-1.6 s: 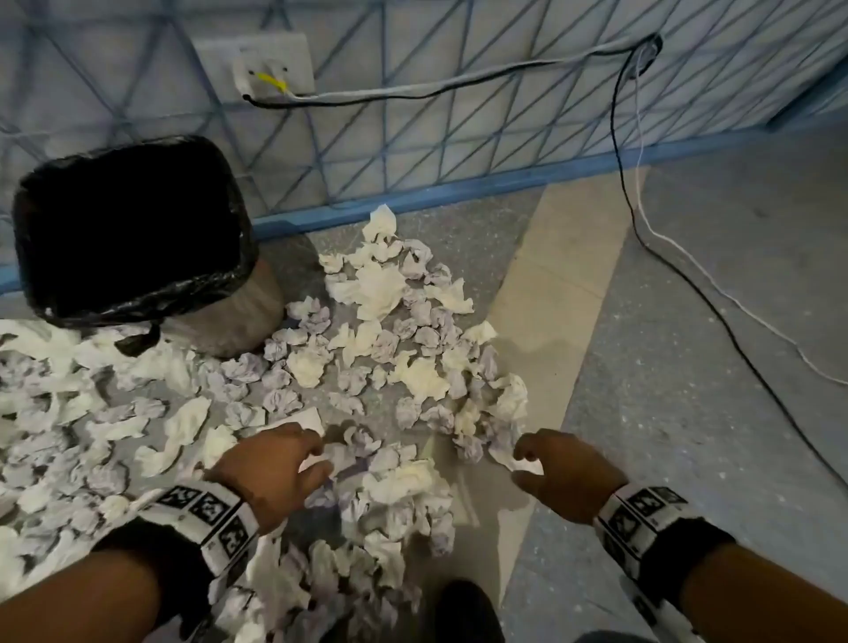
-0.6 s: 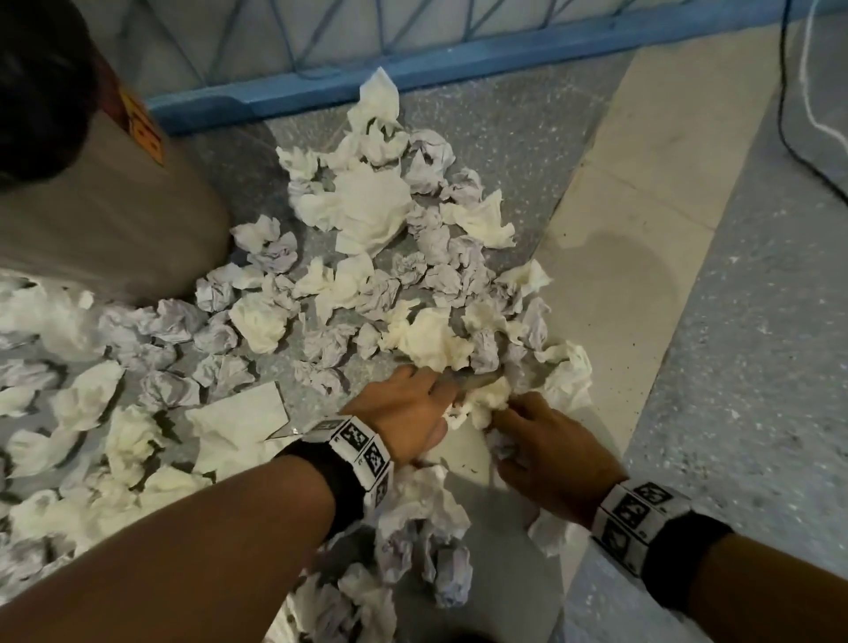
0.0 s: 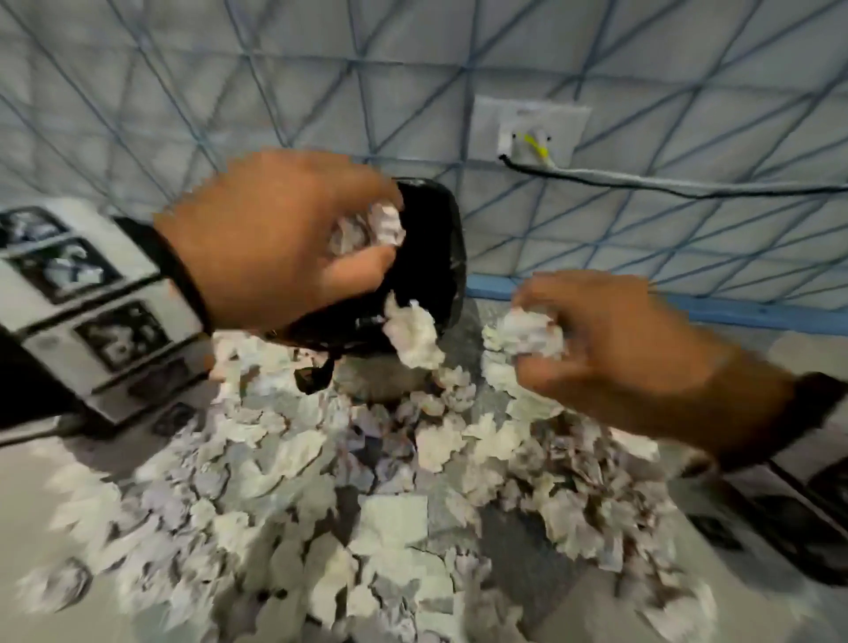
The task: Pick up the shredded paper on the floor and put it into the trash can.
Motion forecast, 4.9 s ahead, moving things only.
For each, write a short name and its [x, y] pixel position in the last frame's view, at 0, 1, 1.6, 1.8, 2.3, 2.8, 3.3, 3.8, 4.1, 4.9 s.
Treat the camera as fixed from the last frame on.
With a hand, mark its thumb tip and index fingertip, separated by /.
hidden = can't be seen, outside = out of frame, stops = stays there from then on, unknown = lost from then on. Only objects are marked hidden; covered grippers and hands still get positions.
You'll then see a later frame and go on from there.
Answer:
crumpled cream paper: [413, 333] [391, 455] [391, 455] [391, 455] [391, 455] [391, 455] [391, 455] [391, 455] [391, 455] hidden
crumpled paper handful: hidden [595, 530] [572, 561] [562, 554] [334, 165] hidden hidden hidden hidden hidden
crumpled white paper: hidden [687, 596] [597, 578] [597, 570] [472, 236] [451, 284] [490, 375] stops
crumpled paper handful: hidden [608, 474] [608, 474] [608, 474] [608, 474] [608, 474] [608, 474] [598, 498] [569, 514] [335, 173]
crumpled cream paper handful: hidden [636, 524] [636, 524] [636, 524] [636, 524] [636, 524] [636, 524] [629, 518] [614, 538] [408, 237]
left hand: [397, 252]/[399, 217] [596, 566]/[593, 500] [582, 590]/[590, 554] [575, 584]/[577, 558] [380, 191]/[359, 159] [429, 211]/[411, 185] [592, 537]/[601, 469] [600, 521]/[614, 472] [567, 530]/[575, 494] [343, 202]/[339, 157]
right hand: [508, 369]/[513, 339] [679, 605]/[697, 568] [625, 606]/[621, 585] [624, 607]/[614, 592] [472, 277]/[479, 271] [528, 336]/[539, 269] [643, 578]/[660, 514] [619, 536]/[626, 486] [608, 546]/[617, 524] [397, 260]/[402, 220]

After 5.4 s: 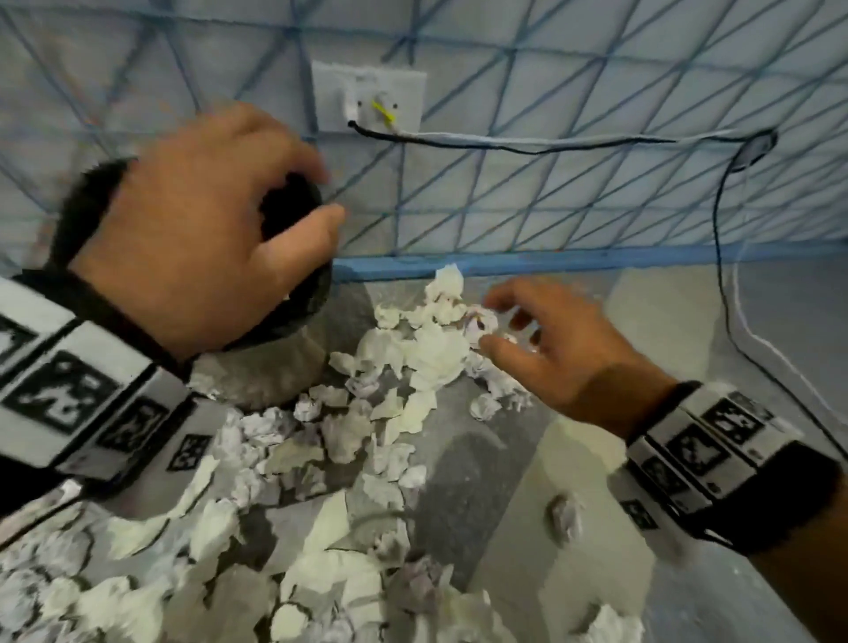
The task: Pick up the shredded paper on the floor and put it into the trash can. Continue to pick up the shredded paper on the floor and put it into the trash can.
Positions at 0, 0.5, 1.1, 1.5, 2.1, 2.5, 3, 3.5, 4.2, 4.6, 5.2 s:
crumpled paper handful: [488, 398] [488, 398] [495, 402] [458, 417] [461, 380] [157, 93] hidden hidden hidden hidden hidden
crumpled cream paper: [524, 374] [524, 374] [524, 374] [499, 388] [526, 362] [335, 147] hidden hidden hidden hidden hidden
crumpled paper handful: hidden [454, 624] [454, 624] [454, 624] [454, 624] [454, 624] [454, 624] [454, 624] outside [453, 602] [198, 221]
crumpled grey paper ball: [566, 517] [566, 517] [566, 517] [566, 517] [566, 517] [566, 517] [566, 517] [566, 517] [536, 565] [562, 586] [343, 266]
left hand: [338, 207]/[319, 177] [463, 347]/[449, 331] [502, 429]/[515, 368] [482, 430]/[476, 404] [479, 382]/[474, 373] [195, 85]/[186, 73] [182, 126]/[186, 132] [537, 511]/[520, 461] outside/[480, 629] [477, 604]/[466, 566] [172, 129]/[167, 137]
right hand: [480, 342]/[480, 310] [593, 419]/[593, 397] [533, 432]/[550, 379] [506, 404]/[500, 383] [516, 372]/[522, 375] [318, 171]/[320, 167] [295, 228]/[298, 218] [636, 525]/[626, 483] [529, 566]/[535, 562] [539, 599]/[551, 594] [279, 264]/[314, 288]

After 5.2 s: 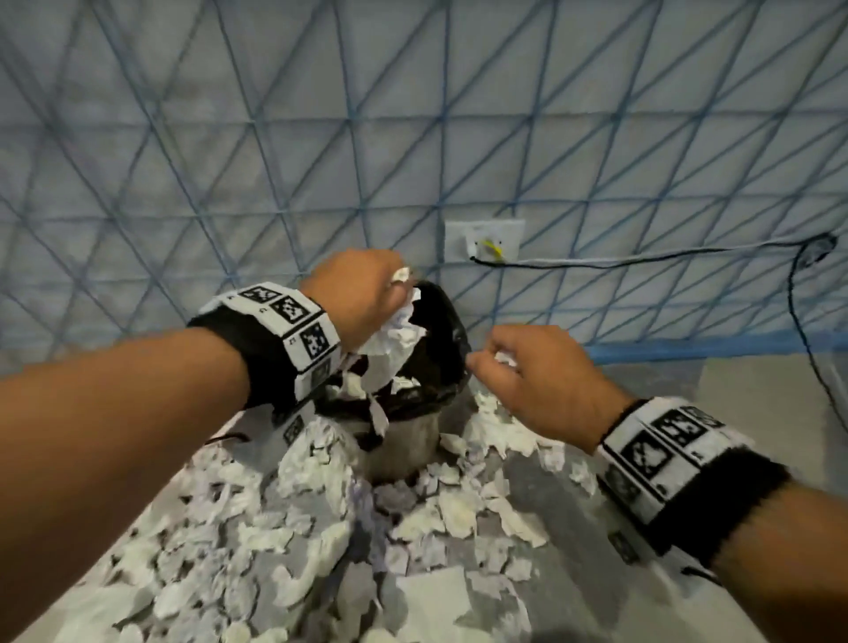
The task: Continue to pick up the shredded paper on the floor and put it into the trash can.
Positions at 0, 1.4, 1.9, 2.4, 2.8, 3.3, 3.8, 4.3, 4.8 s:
crumpled paper handful: hidden outside [558, 531] [357, 320] hidden hidden hidden hidden hidden
crumpled white paper: hidden outside [626, 560] [395, 346] hidden hidden hidden hidden hidden
crumpled paper handful: hidden hidden hidden hidden hidden outside outside [467, 422] hidden
crumpled paper handful: hidden hidden hidden hidden hidden outside outside outside [397, 363]
left hand: [406, 282]/[394, 285] outside [559, 547]/[549, 501] [378, 325]/[357, 296] [439, 424]/[428, 399] outside outside [486, 455]/[482, 421] [344, 327]/[336, 304]
right hand: [469, 358]/[490, 374] outside [601, 573]/[603, 577] [386, 332]/[396, 311] [494, 472]/[497, 462] outside outside outside [371, 361]/[401, 322]

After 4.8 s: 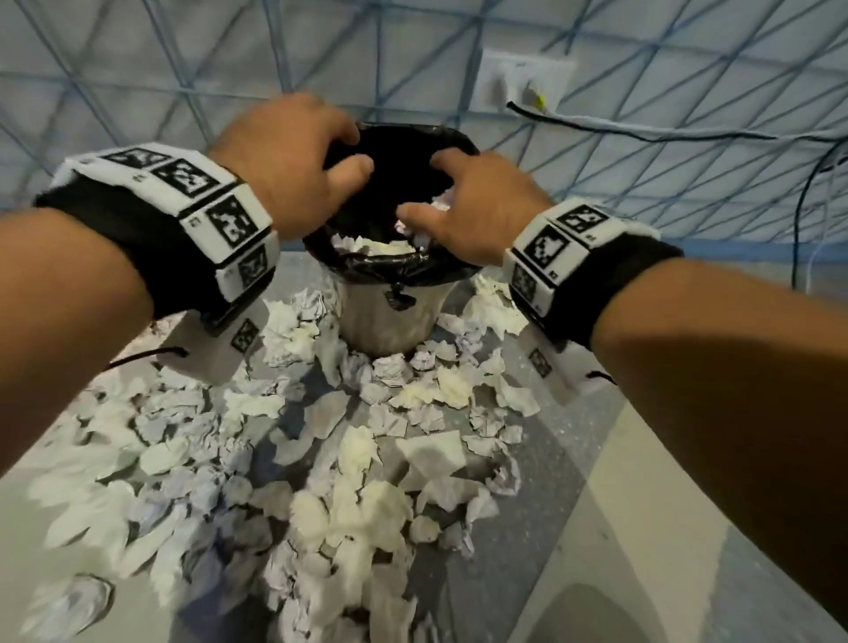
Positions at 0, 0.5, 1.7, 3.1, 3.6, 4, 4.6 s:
crumpled paper handful: hidden outside [426, 637] hidden hidden hidden hidden
crumpled paper scrap: hidden hidden outside outside outside outside [371, 636]
crumpled white paper handful: hidden hidden hidden [371, 583] [371, 583] [358, 592] [393, 542]
left hand: [372, 153]/[355, 124] [434, 492]/[415, 460] outside/[419, 594] [414, 461]/[395, 419] outside outside [351, 638]/[367, 597]
right hand: [402, 204]/[433, 164] [515, 514]/[517, 480] outside [491, 510]/[478, 476] outside/[349, 631] outside/[373, 609] [407, 589]/[421, 580]

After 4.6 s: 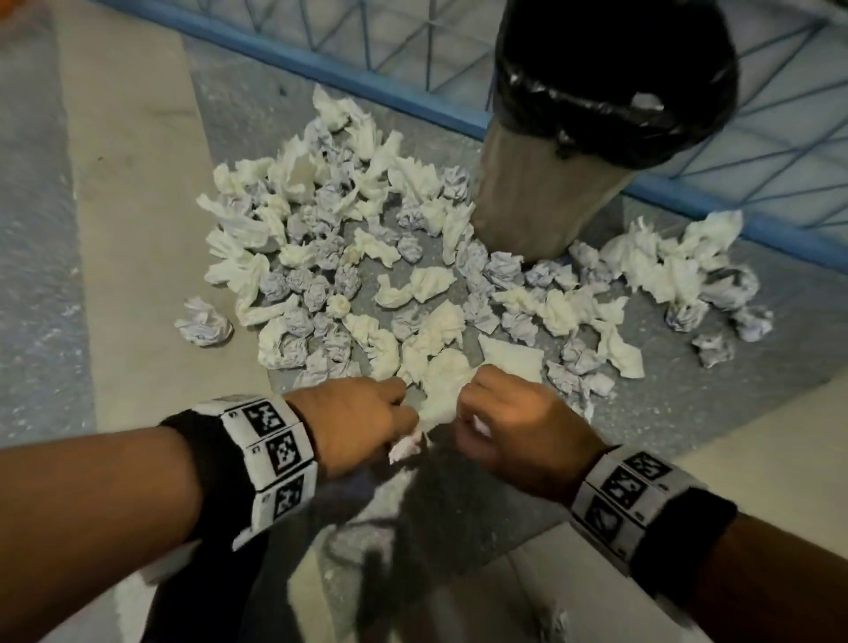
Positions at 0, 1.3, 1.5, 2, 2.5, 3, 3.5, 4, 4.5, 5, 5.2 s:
crumpled white paper handful: [450, 395] [627, 98] stops
crumpled paper handful: hidden [566, 409] [566, 409] [532, 428] [625, 366] outside hidden hidden hidden hidden hidden
small grey paper scrap: [553, 624] [553, 624] [550, 613] [545, 586] [699, 394] outside hidden hidden hidden hidden hidden
crumpled paper handful: hidden hidden hidden hidden hidden hidden hidden [356, 393] [376, 417] [380, 403] [405, 356]
white paper sheet bunch: hidden hidden hidden [507, 373] [507, 373] [507, 373] [507, 373] [487, 379] [469, 384] [452, 370] [478, 328]
left hand: [387, 441]/[411, 423] [619, 340]/[623, 315] [545, 467]/[601, 410] [513, 480]/[532, 442] [640, 367]/[631, 355] outside outside [387, 351]/[377, 310] [364, 448]/[365, 392] [357, 449]/[382, 405] [372, 398]/[401, 356]
right hand: [452, 422]/[465, 426] [635, 398]/[633, 398] [547, 576]/[569, 529] [534, 606]/[534, 586] [675, 376]/[668, 395] outside [659, 52]/[668, 41] [433, 389]/[444, 335] [421, 385]/[422, 363] [437, 364]/[437, 358] [465, 333]/[464, 325]

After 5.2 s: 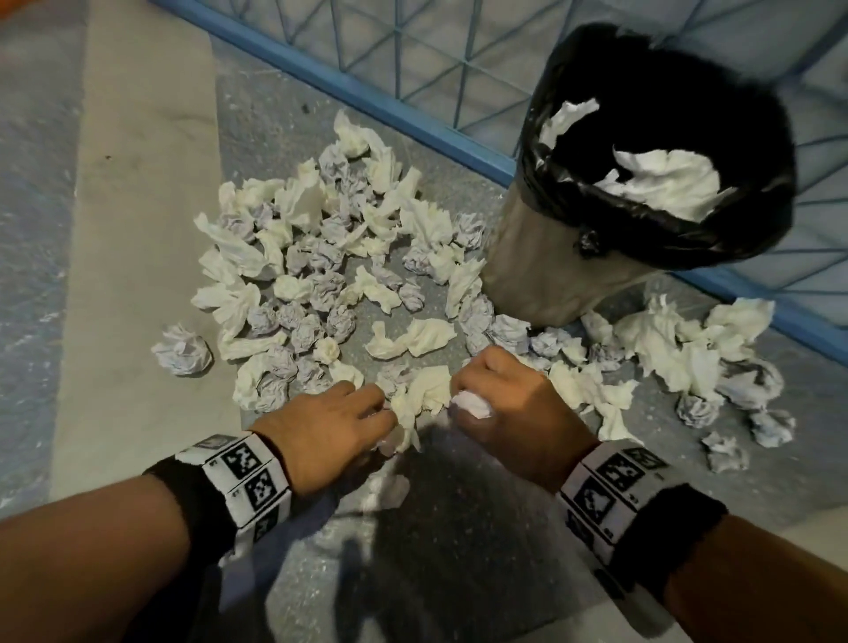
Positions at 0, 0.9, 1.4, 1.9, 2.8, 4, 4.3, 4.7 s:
white paper sheet bunch: [470, 404] [642, 170] [642, 170] [642, 170] hidden hidden hidden hidden
crumpled paper handful: hidden [413, 402] [397, 435] [472, 415] hidden hidden hidden hidden
crumpled grey paper handful: hidden [600, 431] [547, 426] [509, 419] [699, 189] [699, 189] [699, 189] hidden
crumpled cream paper handful: hidden hidden hidden hidden [620, 388] [527, 420] [667, 375] outside
crumpled paper handful: hidden hidden hidden hidden [718, 444] [601, 455] [817, 441] outside
left hand: [345, 466]/[382, 425] [561, 222]/[543, 210] [406, 503]/[410, 450] [497, 441]/[490, 396] [736, 186]/[724, 133] [540, 435]/[530, 415] [688, 398]/[665, 368] [795, 23]/outside
right hand: [453, 419]/[454, 408] [591, 332]/[586, 310] [490, 448]/[506, 415] [502, 426]/[505, 418] outside [574, 471]/[570, 456] [723, 445]/[706, 435] [785, 65]/[790, 50]

